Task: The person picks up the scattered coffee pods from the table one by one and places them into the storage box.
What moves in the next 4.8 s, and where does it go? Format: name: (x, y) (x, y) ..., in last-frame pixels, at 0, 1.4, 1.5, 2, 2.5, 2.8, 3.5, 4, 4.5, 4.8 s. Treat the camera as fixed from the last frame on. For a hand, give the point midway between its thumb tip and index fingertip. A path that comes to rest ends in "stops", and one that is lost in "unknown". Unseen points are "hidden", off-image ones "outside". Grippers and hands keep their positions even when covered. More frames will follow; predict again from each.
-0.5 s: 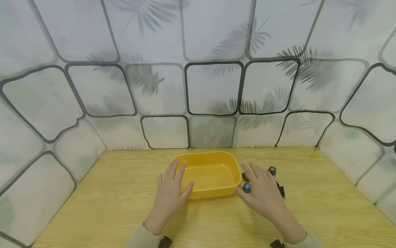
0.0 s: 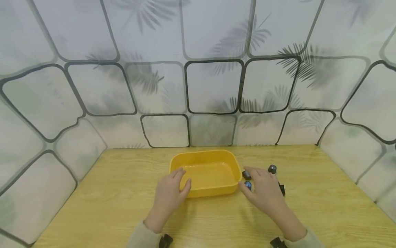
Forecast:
left hand: (188, 175) (173, 170) stops
right hand: (241, 175) (238, 177) (238, 177) (236, 179) (236, 179) (235, 180) (237, 180) (237, 180) stops

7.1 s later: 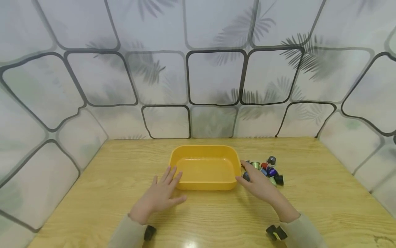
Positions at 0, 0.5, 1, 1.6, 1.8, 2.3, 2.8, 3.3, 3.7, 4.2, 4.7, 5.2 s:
right hand: (238, 168) (239, 163) (243, 164) (262, 166) (267, 166) (269, 167) (271, 169) (272, 171) (273, 173) (276, 177) (277, 180) (278, 181)

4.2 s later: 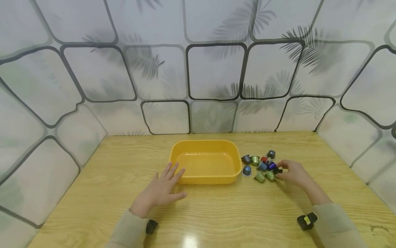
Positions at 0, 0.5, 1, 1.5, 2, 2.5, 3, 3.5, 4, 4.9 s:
black coffee pod: (278, 172) (278, 173) (278, 173) (279, 172) (277, 171) (277, 165) (275, 161) (266, 156) (258, 153) (231, 151)
right hand: (276, 170) (277, 174) (277, 174) (278, 173) (278, 172) (277, 166) (275, 161) (265, 156) (258, 154) (232, 153)

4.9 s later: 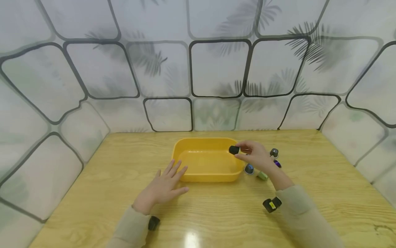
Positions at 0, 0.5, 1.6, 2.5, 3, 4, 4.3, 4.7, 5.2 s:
black coffee pod: (234, 149) (232, 152) (228, 171) stops
right hand: (235, 151) (232, 153) (231, 156) (247, 156) (255, 159) (256, 165) (257, 167) (258, 170) (258, 173)

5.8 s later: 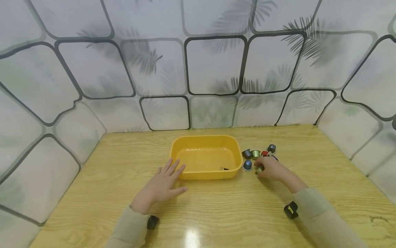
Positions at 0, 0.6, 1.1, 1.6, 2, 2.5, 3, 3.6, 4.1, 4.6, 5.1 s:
light green coffee pod: (259, 170) (256, 159) (255, 154) (243, 152) (234, 150) (231, 150) (227, 161) stops
right hand: (255, 171) (252, 159) (251, 154) (240, 150) (231, 149) (228, 149) (228, 150) (237, 149) (247, 148) (259, 150) (266, 154)

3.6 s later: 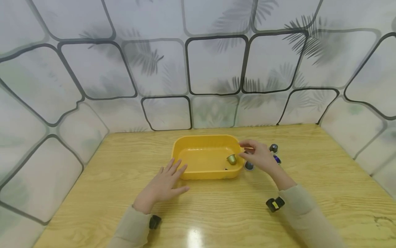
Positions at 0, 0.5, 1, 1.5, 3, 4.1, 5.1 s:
light green coffee pod: (278, 169) (278, 169) (278, 169) (278, 169) (278, 169) (274, 169) (273, 153)
right hand: (239, 149) (249, 148) (261, 150) (268, 154) (271, 163) (271, 170) (270, 153)

